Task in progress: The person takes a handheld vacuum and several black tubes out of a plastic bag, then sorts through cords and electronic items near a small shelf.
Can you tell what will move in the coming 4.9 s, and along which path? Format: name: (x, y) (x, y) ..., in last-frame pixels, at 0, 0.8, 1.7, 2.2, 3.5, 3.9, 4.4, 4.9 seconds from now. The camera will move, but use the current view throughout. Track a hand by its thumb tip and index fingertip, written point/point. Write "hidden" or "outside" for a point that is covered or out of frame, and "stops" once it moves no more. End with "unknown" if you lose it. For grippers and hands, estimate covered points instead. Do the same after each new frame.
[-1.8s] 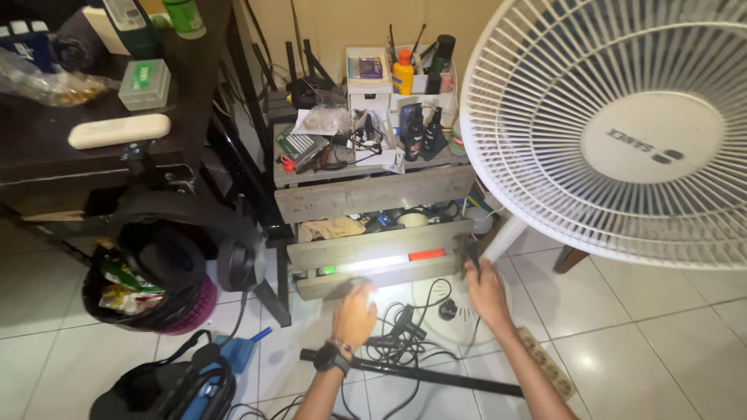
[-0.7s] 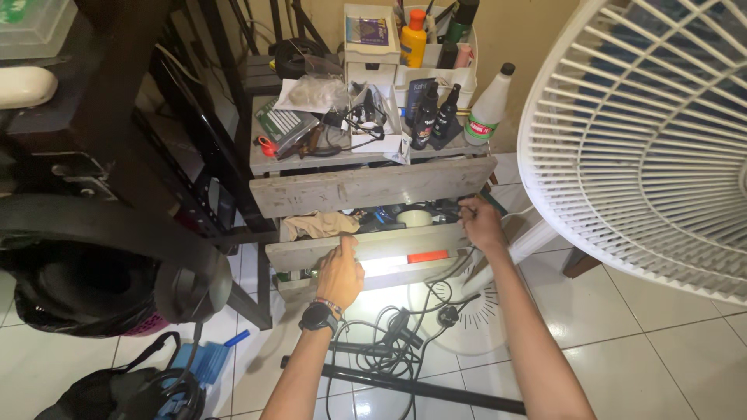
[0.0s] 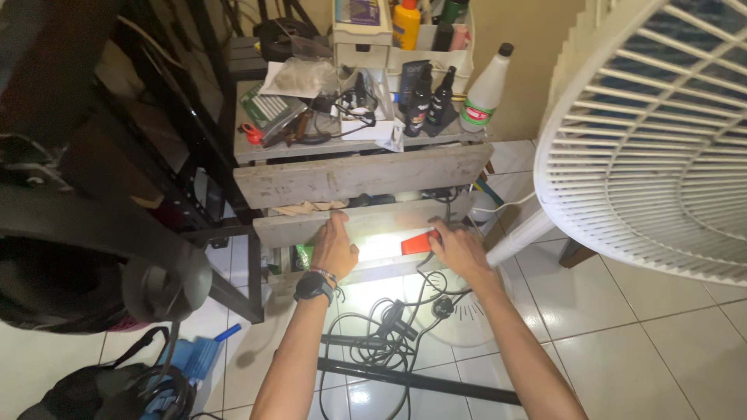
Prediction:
small black corded device: hidden hidden (355, 199) (384, 194) hidden hidden hidden hidden
left hand: (352, 245)/(345, 219) (349, 239)/(342, 213) (334, 248)/(339, 212) (329, 252)/(339, 209) (323, 285)/(328, 272) (314, 292)/(324, 260) (321, 297)/(319, 258) (313, 366)/(317, 325)
right hand: (435, 233)/(439, 224) (450, 210)/(476, 201) (365, 205)/(368, 192) (379, 202)/(380, 201) (468, 183)/(473, 179) (430, 237)/(433, 220) (427, 283)/(424, 269) (438, 318)/(438, 299)

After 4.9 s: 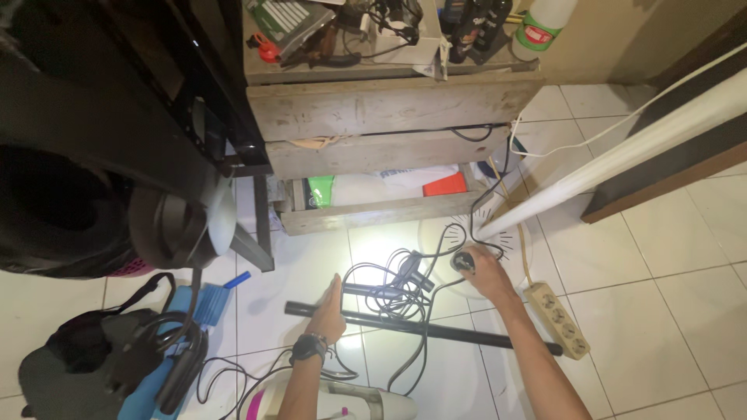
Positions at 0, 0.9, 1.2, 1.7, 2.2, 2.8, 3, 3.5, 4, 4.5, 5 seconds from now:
black round power plug with cord: (463, 261) (509, 239) stops
narrow black crevice nozzle: (373, 291) (373, 291) (366, 297) (318, 285) (355, 272) (392, 285) (407, 278) (447, 313) (433, 294) (517, 253) (500, 265)
black T-shaped brush nozzle: (411, 272) (411, 272) (405, 264) (406, 269) (476, 269) (495, 285) (514, 284) (463, 265) (462, 287) (526, 276) (514, 320)
long black vacuum tube: (423, 329) (423, 329) (423, 329) (423, 329) (423, 329) (423, 329) (423, 329) (423, 329) (423, 329) (423, 329) (423, 352)
left hand: (332, 315)/(336, 273) (328, 320)/(339, 279) (331, 299)/(336, 289) (304, 286)/(293, 287) (314, 259)/(317, 247) (350, 273)/(351, 270) (372, 276)/(371, 272) (411, 287)/(413, 279) (406, 275)/(404, 279) (411, 332)/(413, 332) (377, 344)/(381, 331)
right hand: (464, 269)/(466, 250) (517, 243)/(526, 236) (406, 272)/(397, 265) (415, 288)/(415, 249) (488, 286)/(493, 257) (491, 307)/(489, 287) (511, 293)/(526, 285) (470, 275)/(467, 284) (456, 315)/(466, 298) (506, 275)/(510, 280) (494, 318)/(489, 327)

